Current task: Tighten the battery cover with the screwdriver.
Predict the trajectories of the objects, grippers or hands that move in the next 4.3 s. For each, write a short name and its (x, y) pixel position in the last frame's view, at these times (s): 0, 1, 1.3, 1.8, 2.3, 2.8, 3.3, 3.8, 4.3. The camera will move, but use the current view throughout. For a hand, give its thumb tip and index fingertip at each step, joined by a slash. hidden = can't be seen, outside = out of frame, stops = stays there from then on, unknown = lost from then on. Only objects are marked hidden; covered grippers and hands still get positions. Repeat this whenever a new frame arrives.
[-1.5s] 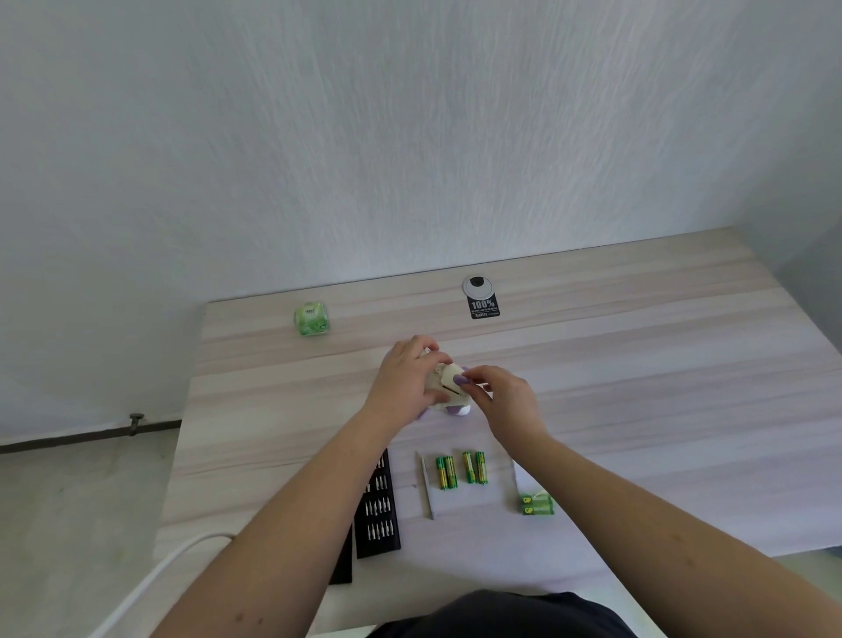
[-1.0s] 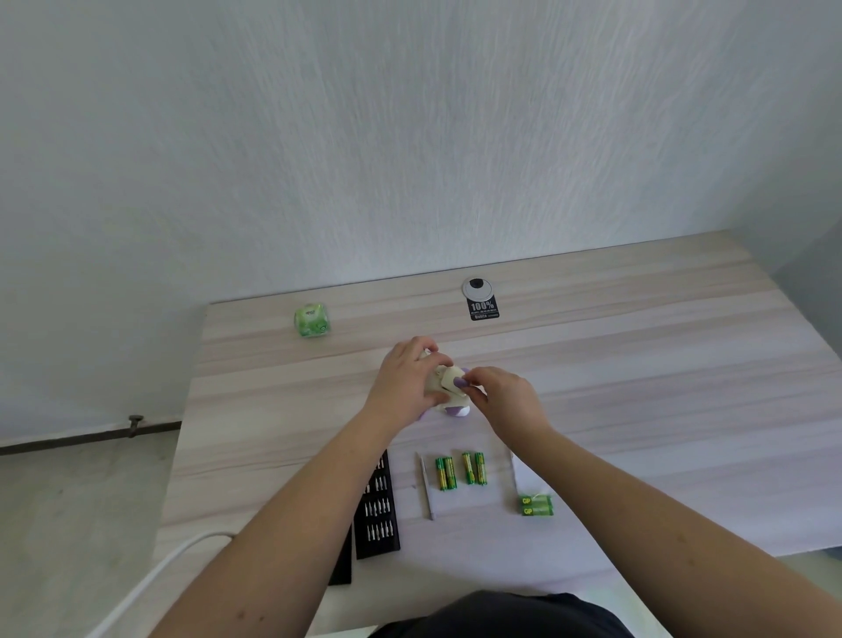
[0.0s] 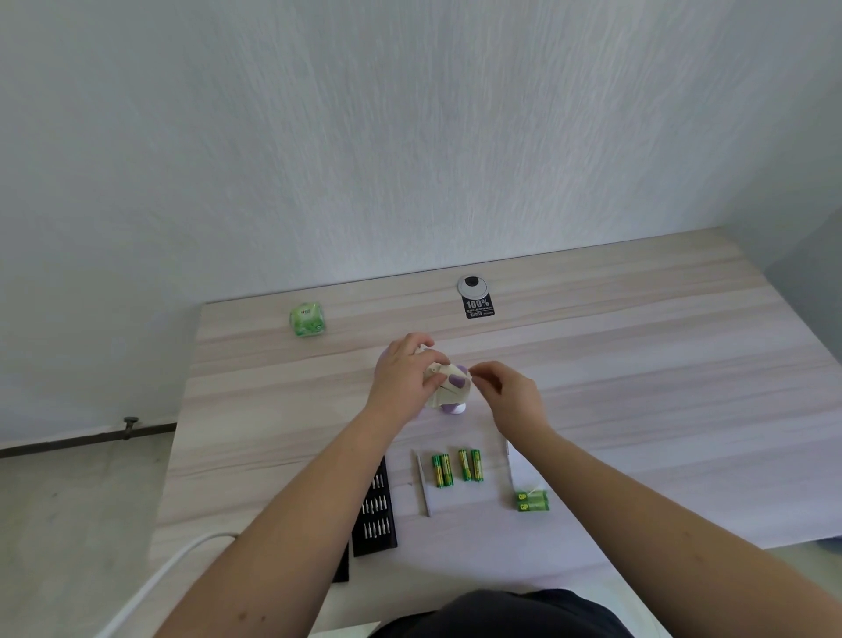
left hand: (443, 373)/(445, 363) (439, 397)/(440, 353) (442, 401)/(421, 342) (440, 398)/(423, 357) (433, 375)/(423, 357) (437, 374)/(421, 355) (438, 373)/(423, 355) (423, 361)/(423, 357) (401, 352)/(419, 362)
right hand: (474, 376)/(469, 376) (455, 379)/(457, 381) (445, 379)/(456, 379) (451, 378)/(459, 378) (451, 378)/(462, 381) (453, 381)/(460, 380) (454, 381)/(458, 378) (440, 372)/(450, 363) (438, 371)/(439, 363)

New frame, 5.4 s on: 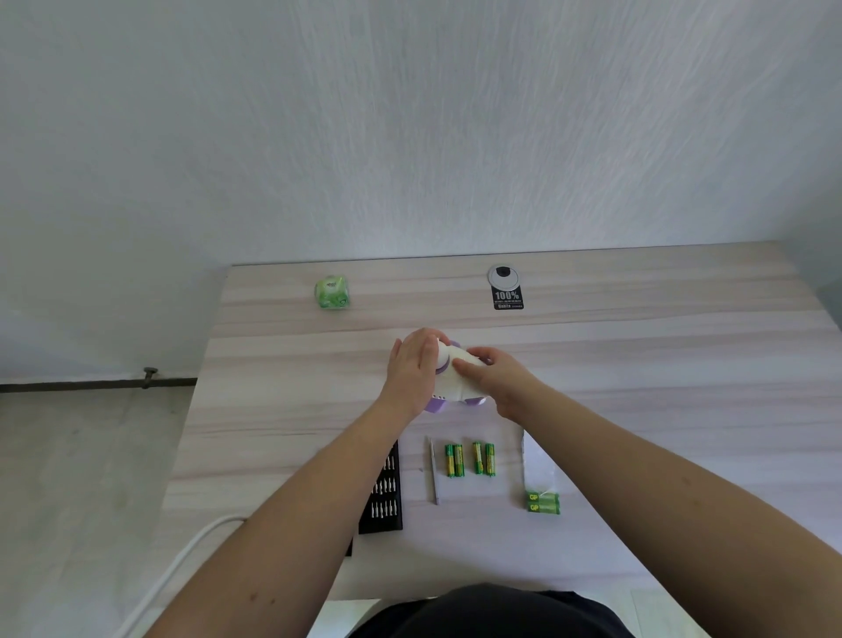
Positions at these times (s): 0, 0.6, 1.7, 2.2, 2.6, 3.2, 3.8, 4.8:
silver screwdriver: (434, 472) (434, 472) (434, 472) (434, 472) (434, 472) (434, 472) (434, 467) (451, 459)
left hand: (427, 336)/(444, 350) (427, 337)/(444, 350) (431, 337)/(446, 351) (431, 336)/(446, 350) (437, 338)/(447, 344) (411, 342)/(412, 337) (410, 467)/(408, 456) (422, 452)/(422, 452)
right hand: (453, 362)/(464, 355) (462, 371)/(464, 356) (472, 387)/(469, 367) (460, 372)/(471, 363) (463, 374)/(471, 363) (469, 439)/(468, 429) (429, 485)/(442, 492) (455, 478)/(456, 488)

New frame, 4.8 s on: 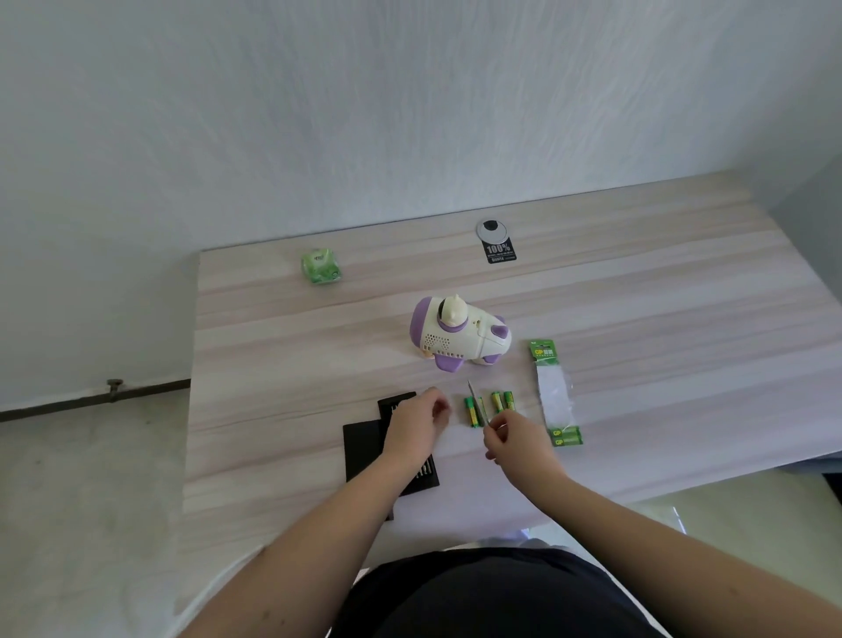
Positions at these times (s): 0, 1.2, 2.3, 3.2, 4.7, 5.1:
silver screwdriver: (479, 409) (532, 318) (585, 337) (525, 351) (529, 316) (521, 317)
left hand: (447, 409)/(447, 409) (453, 300)/(474, 302) (501, 310)/(517, 317) (442, 308)/(480, 327) (484, 324)/(435, 292) (485, 330)/(440, 299)
right hand: (487, 427)/(488, 436) (568, 329)/(570, 324) (568, 345)/(574, 332) (512, 359)/(512, 345) (516, 314)/(518, 313) (503, 317)/(510, 316)

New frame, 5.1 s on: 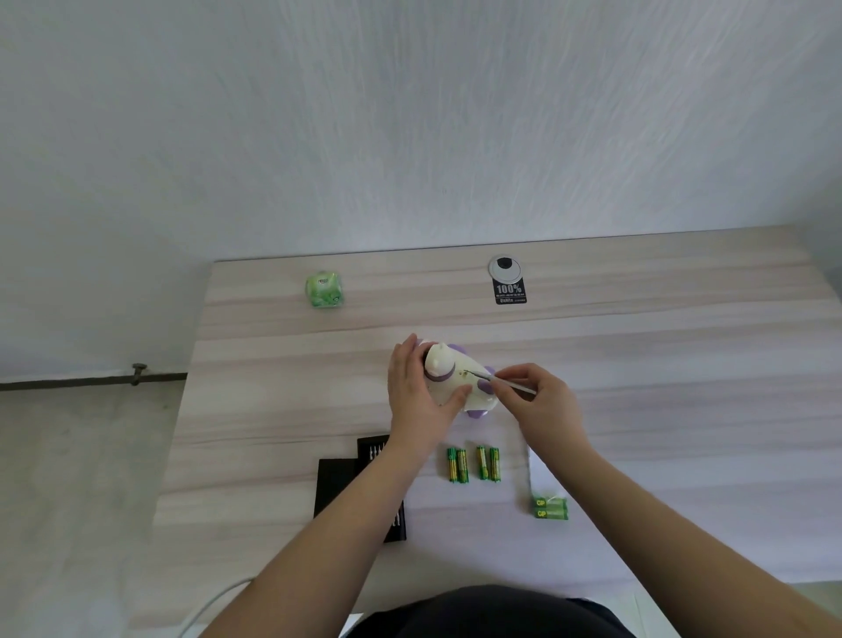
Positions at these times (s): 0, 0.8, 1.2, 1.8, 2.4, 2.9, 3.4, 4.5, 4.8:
silver screwdriver: (505, 383) (498, 386) (497, 383) (465, 368) (465, 369) (464, 369) (463, 373) hidden hidden
right hand: (486, 379)/(494, 378) (483, 381)/(490, 382) (483, 381)/(488, 380) (488, 366)/(469, 355) (472, 366)/(468, 354) (481, 371)/(469, 355) (484, 371)/(480, 367) (454, 354)/(478, 369) (477, 367)/(487, 373)

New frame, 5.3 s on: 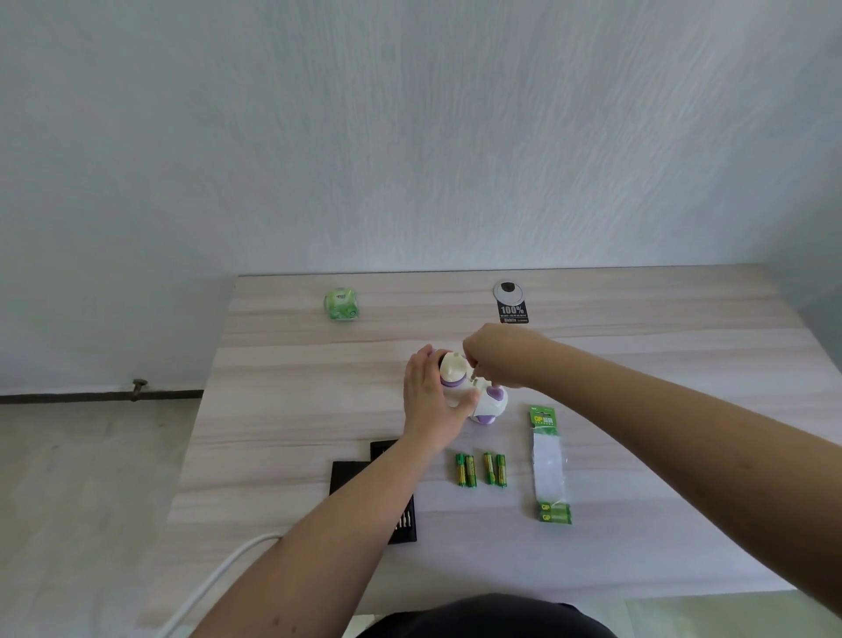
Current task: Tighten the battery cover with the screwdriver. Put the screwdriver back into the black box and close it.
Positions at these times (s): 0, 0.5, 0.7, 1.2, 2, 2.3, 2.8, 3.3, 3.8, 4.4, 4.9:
silver screwdriver: hidden hidden hidden (490, 375) (433, 474) (418, 493) (375, 514) (363, 520) (378, 506) (386, 506) hidden
black screwdriver bit tray: (404, 518) (404, 518) (404, 518) (404, 518) (404, 518) (404, 518) (404, 518) (404, 518) (404, 518) (404, 518) (391, 494)
left hand: (473, 391)/(442, 354) (472, 390)/(441, 353) (471, 391)/(443, 354) (472, 396)/(442, 351) (416, 455)/(423, 461) (405, 471)/(407, 468) (385, 484)/(385, 479) (358, 488)/(358, 488) (377, 475)/(373, 480) (383, 479)/(377, 475) (385, 474)/(379, 467)
right hand: (496, 377)/(492, 372) (483, 362)/(492, 370) (491, 373)/(489, 371) (513, 376)/(499, 372) (440, 484)/(432, 493) (420, 493)/(417, 500) (378, 471)/(379, 476) (400, 485)/(404, 489) (405, 527)/(407, 525) (418, 500)/(418, 501) (407, 475)/(407, 472)

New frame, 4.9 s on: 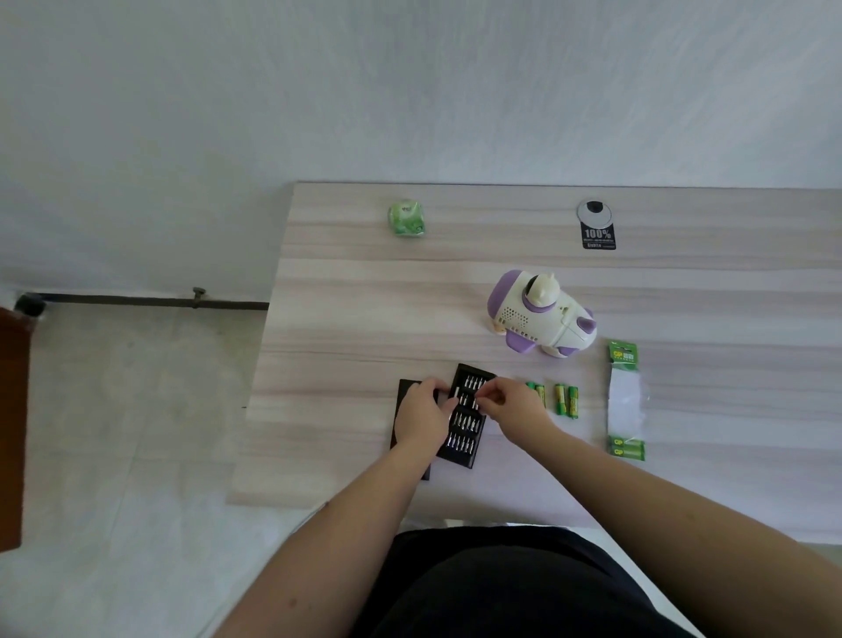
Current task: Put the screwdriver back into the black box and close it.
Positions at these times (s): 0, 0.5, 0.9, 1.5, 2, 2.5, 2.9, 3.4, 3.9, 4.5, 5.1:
left hand: (453, 396)/(447, 388) (452, 392)/(448, 387) (454, 391)/(446, 387) (467, 427)/(459, 365) stops
right hand: (477, 399)/(477, 396) (473, 394)/(473, 394) (479, 384)/(478, 384) (482, 404)/(478, 397) (478, 392)/(476, 387) (475, 393)/(475, 400) (480, 425)/(480, 419) (482, 433)/(482, 407) (492, 452)/(482, 409) (490, 441)/(481, 405) (495, 453)/(481, 413)

